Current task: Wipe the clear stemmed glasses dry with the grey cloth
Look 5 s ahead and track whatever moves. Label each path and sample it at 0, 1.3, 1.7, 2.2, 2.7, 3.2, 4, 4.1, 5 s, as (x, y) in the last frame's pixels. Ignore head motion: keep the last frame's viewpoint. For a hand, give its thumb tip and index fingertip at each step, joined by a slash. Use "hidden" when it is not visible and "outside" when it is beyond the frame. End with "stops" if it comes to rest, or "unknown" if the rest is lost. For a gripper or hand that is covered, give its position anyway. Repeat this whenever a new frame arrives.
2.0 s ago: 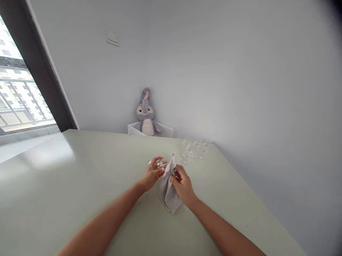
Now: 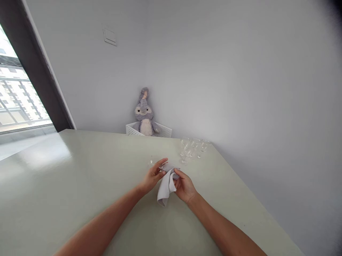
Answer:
grey cloth: (167, 183) (166, 171) (170, 179) (176, 167) (178, 165) (160, 174) (145, 222) stops
clear stemmed glass: (162, 167) (160, 169) (161, 171) (168, 174) (172, 169) (157, 165) (144, 157) (148, 159) (196, 152)
left hand: (165, 172)/(167, 161) (161, 167)/(162, 171) (163, 174)/(169, 172) (166, 182)/(173, 181) (171, 177)/(171, 163) (154, 159)/(157, 158) (146, 153)/(142, 145) (152, 159)/(147, 149) (154, 178)/(157, 176)
right hand: (174, 169)/(171, 173) (165, 182)/(161, 171) (177, 166)/(170, 168) (184, 163)/(179, 162) (171, 174)/(173, 166) (158, 188)/(153, 179) (158, 192)/(155, 198) (162, 187)/(162, 183) (194, 159)/(193, 159)

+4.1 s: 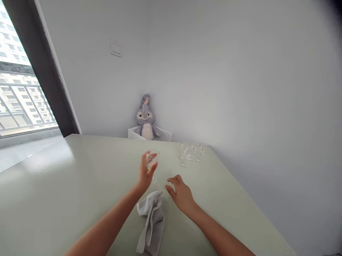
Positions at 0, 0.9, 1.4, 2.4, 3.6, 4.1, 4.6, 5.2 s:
grey cloth: (152, 220) (152, 220) (152, 220) (172, 193) (128, 159) (129, 191) (202, 196) (215, 197)
clear stemmed glass: (153, 162) (195, 155) stops
left hand: (156, 162)/(152, 153) (157, 179)/(159, 178) (154, 193)/(158, 187) (149, 162)/(147, 154) unknown
right hand: (166, 187)/(165, 184) (193, 162)/(193, 162) (186, 176)/(184, 178) (183, 185)/(179, 177) (120, 163)/(127, 155) (127, 208)/(125, 189) (202, 202)/(199, 188) (207, 203)/(210, 191)

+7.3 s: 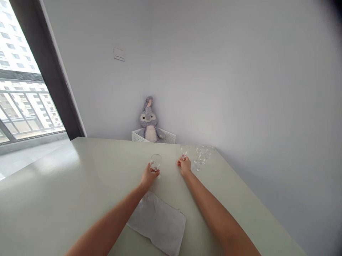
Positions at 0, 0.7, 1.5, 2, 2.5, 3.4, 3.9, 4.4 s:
clear stemmed glass: (200, 160) (200, 160) (200, 161) (195, 163) (184, 168) (141, 162) (136, 157) hidden
clear stemmed glass: (184, 154) (171, 162) (149, 163) (113, 162) stops
clear stemmed glass: (203, 151) (203, 151) (203, 151) (203, 151) (203, 151) (200, 155) (189, 155) (173, 163)
right hand: (180, 159)/(181, 155) (170, 169)/(168, 164) (200, 170)/(206, 165) (192, 170)/(195, 167) (181, 174)/(184, 169) (196, 164)/(201, 157) (185, 160)/(185, 158) (170, 170)/(169, 168)

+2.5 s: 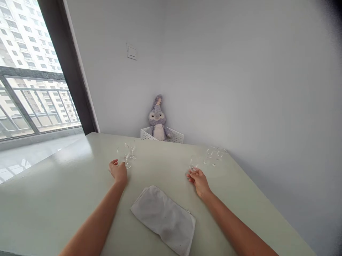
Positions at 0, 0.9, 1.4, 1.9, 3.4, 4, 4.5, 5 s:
grey cloth: (164, 218) (164, 218) (164, 218) (164, 218) (164, 218) (164, 218) (163, 215) (172, 200)
clear stemmed glass: (193, 168) (151, 159) (145, 154) hidden (142, 150) stops
clear stemmed glass: (209, 154) (210, 155) (199, 155) (183, 162) (139, 155) stops
clear stemmed glass: (218, 156) (218, 156) (218, 156) (218, 156) (203, 159) (151, 167) (140, 168) (140, 168)
left hand: (124, 163)/(119, 160) (153, 168)/(150, 162) (150, 157)/(149, 157) unknown
right hand: (190, 174)/(193, 169) (205, 164)/(211, 158) (194, 160)/(194, 158) (179, 169)/(178, 167) (199, 162)/(200, 161) (156, 174)/(154, 168) (164, 224)/(158, 204) (169, 211)/(165, 193)

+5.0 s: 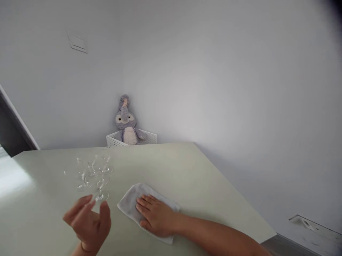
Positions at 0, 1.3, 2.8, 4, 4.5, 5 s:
grey cloth: (146, 210) (152, 225) (139, 176) (177, 174) (145, 195) (145, 197)
clear stemmed glass: (99, 186) (99, 186) (94, 191) (138, 170) (136, 178) (144, 180)
left hand: (108, 199)/(92, 201) (124, 205)/(127, 196) (96, 199)/(95, 199) (132, 168)/(134, 169) (137, 177)/(137, 174) (145, 184)/(146, 172)
right hand: (142, 226)/(137, 206) (145, 245)/(139, 222) (131, 178)/(131, 170) (187, 164)/(174, 161) (145, 187)/(141, 179) unknown

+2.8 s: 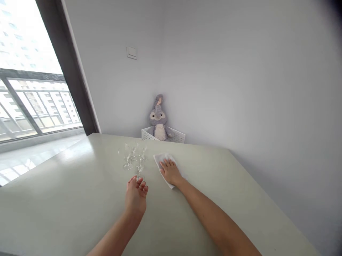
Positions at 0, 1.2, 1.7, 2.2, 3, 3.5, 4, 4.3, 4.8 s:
grey cloth: (167, 169) (207, 177) (175, 187) (175, 189) (175, 193) (177, 189) (181, 187) (174, 195) (184, 195)
clear stemmed glass: (137, 171) (171, 163) (169, 170) (176, 174) (174, 177) (176, 174) (176, 175) (174, 180) (182, 178)
left hand: (138, 177)/(137, 177) (166, 160)/(167, 161) (169, 169)/(169, 166) (176, 177)/(177, 167) (174, 174)/(177, 170) (174, 174)/(178, 169) (177, 177)/(179, 169) (174, 173)/(177, 172) (177, 181)/(177, 178)
right hand: (161, 169)/(161, 162) (221, 170)/(206, 164) (178, 180)/(173, 172) unknown

